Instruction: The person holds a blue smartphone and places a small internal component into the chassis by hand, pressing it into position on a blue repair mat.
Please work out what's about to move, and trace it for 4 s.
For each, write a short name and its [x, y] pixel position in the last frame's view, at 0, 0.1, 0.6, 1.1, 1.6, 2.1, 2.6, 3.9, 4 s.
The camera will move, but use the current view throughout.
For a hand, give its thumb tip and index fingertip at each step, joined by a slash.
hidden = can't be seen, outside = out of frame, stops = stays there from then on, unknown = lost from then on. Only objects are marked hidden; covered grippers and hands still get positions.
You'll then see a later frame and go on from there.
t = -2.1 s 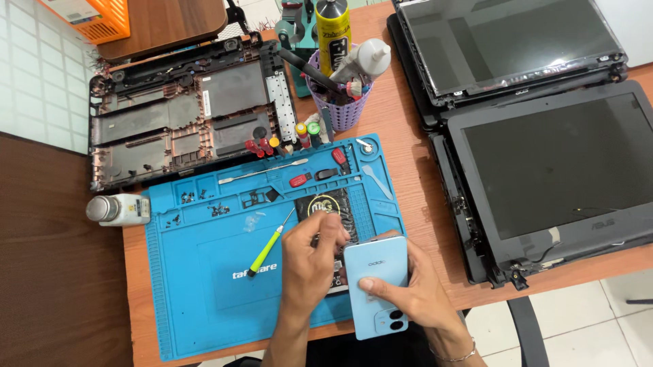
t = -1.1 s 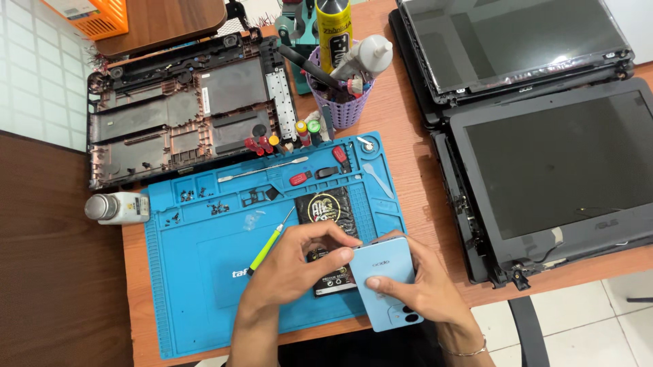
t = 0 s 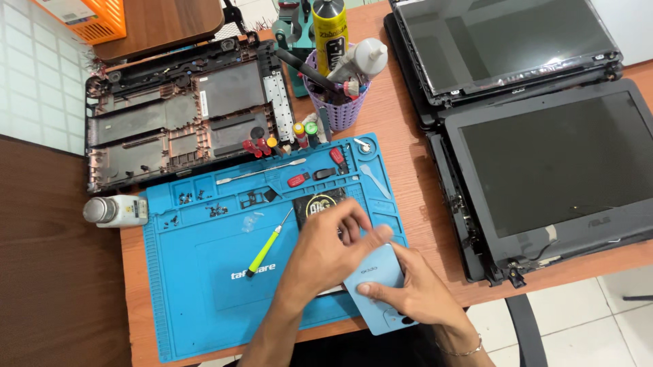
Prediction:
light blue smartphone: [379, 288] [380, 288] [384, 284] [387, 281] [389, 280] [384, 281] [384, 279] [376, 282] [373, 280]
left hand: [386, 234]/[362, 236] [348, 195]/[346, 215] [389, 243]/[385, 209] [382, 246]/[380, 209] [373, 250]/[374, 212] [379, 249]/[378, 209] [378, 249]/[375, 211] [352, 226]/[353, 196] [360, 256]/[353, 211]
right hand: [358, 289]/[360, 263] [361, 287]/[362, 264] [359, 285]/[365, 263] [366, 282]/[368, 257] [368, 281]/[371, 259] [364, 282]/[367, 259] [363, 282]/[365, 260] [355, 279]/[356, 256] [356, 280]/[356, 253]

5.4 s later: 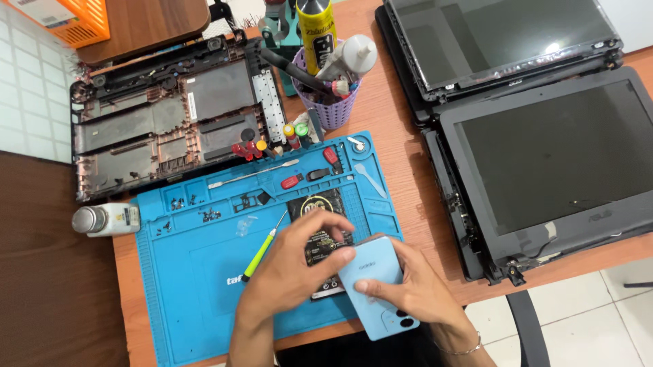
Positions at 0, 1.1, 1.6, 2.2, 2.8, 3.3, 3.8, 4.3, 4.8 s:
left hand: [353, 255]/[350, 231] [359, 208]/[358, 198] [378, 230]/[367, 234] [380, 239]/[366, 232] [363, 228]/[366, 227] [372, 257]/[369, 231] [363, 217]/[366, 209] [374, 243]/[375, 205] [378, 252]/[367, 203]
right hand: [356, 286]/[358, 258] [356, 278]/[356, 250] [356, 282]/[357, 252] [356, 280]/[354, 250] [379, 235]/[354, 245] [363, 271]/[355, 252] stops

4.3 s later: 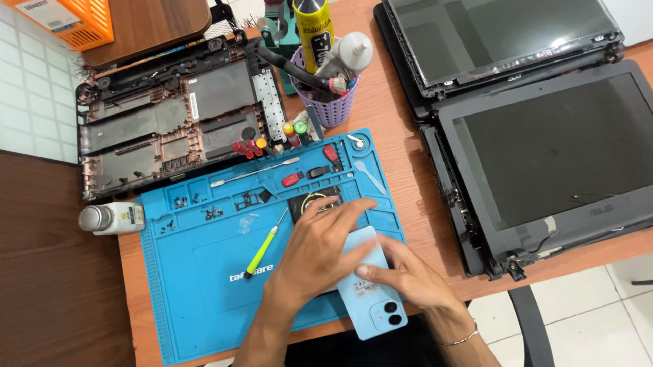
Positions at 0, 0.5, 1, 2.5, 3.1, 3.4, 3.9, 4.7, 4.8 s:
light blue smartphone: [368, 283] [366, 284] [367, 286] [361, 294] [362, 288] [366, 279] [370, 271] [384, 243] [383, 243]
left hand: [372, 241]/[372, 203] [375, 249]/[364, 200] [366, 294]/[385, 257] [350, 246]/[333, 244] [338, 211]/[340, 214] [353, 250]/[341, 229] [343, 226]/[347, 220] [354, 244]/[353, 252] [353, 246]/[352, 260]
right hand: [360, 269]/[352, 248] [358, 269]/[354, 252] [365, 272]/[354, 241] [353, 282]/[344, 255] [357, 272]/[347, 249] [382, 232]/[360, 229] [395, 216]/[364, 218] [387, 210]/[380, 197] [388, 210]/[381, 197]

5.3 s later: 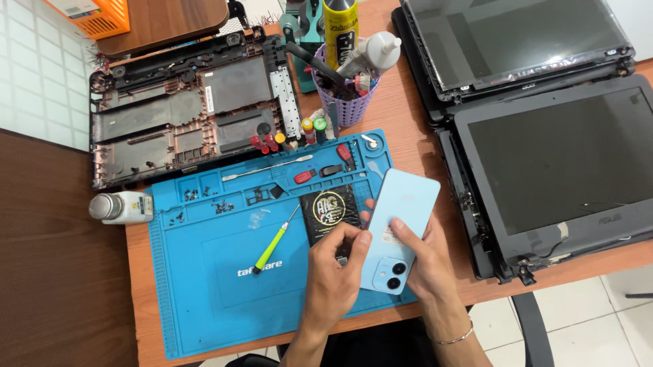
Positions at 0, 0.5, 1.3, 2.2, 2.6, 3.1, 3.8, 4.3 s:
light blue smartphone: [399, 231] [412, 226] [418, 227] [436, 222] [435, 223] [432, 221] stops
left hand: [367, 235]/[366, 245] [375, 248]/[374, 259] [373, 245]/[370, 258] [374, 265]/[378, 260] [367, 252]/[364, 259] [378, 268]/[374, 249] [380, 273]/[373, 234] [372, 263]/[368, 227]
right hand: [393, 221]/[389, 192] [409, 212]/[405, 185] [413, 214]/[414, 187] [439, 207]/[432, 183] [434, 212]/[437, 184] [438, 208]/[445, 181] stops

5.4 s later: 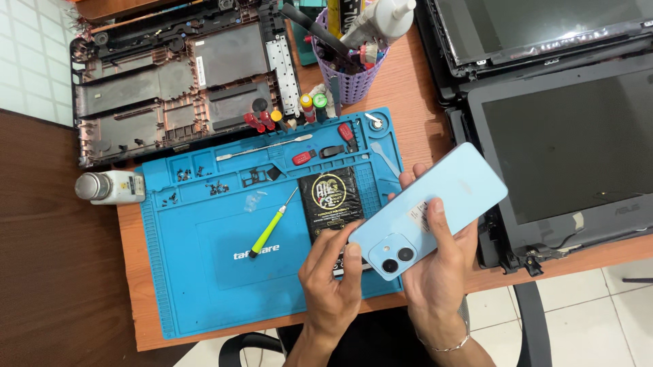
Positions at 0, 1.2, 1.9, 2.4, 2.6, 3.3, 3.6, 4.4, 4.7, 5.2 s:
light blue smartphone: [428, 211] [431, 212] [416, 202] [414, 194] [411, 195] [414, 201] [419, 204] [423, 211] [420, 212] [425, 209]
left hand: [357, 243]/[357, 221] [375, 268]/[360, 221] [384, 270]/[357, 211] [380, 265]/[346, 204] [356, 241]/[347, 197] [346, 238]/[347, 210] [338, 228]/[349, 212] [327, 228]/[338, 200] [342, 239]/[354, 230] [328, 242]/[334, 208]
right hand: [435, 200]/[448, 172] [441, 201]/[454, 169] [427, 187]/[434, 157] [425, 181]/[437, 153] [422, 182]/[435, 153] [424, 192]/[443, 161] [427, 195]/[446, 163] [435, 199]/[451, 168] [430, 203]/[447, 172] [438, 200]/[454, 169]

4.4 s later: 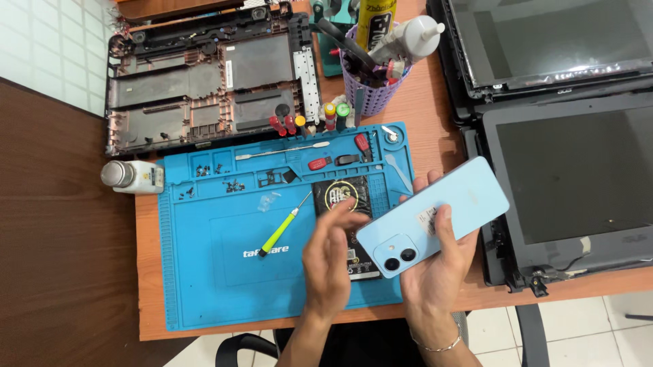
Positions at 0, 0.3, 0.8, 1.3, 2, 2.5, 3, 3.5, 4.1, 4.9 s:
left hand: [341, 226]/[352, 202] [353, 239]/[364, 232] [340, 240]/[347, 209] [334, 223]/[354, 236] [353, 239]/[359, 223] [349, 235]/[357, 217] [378, 252]/[364, 207] [378, 241]/[370, 207] [378, 255]/[371, 208] [384, 241]/[371, 212]

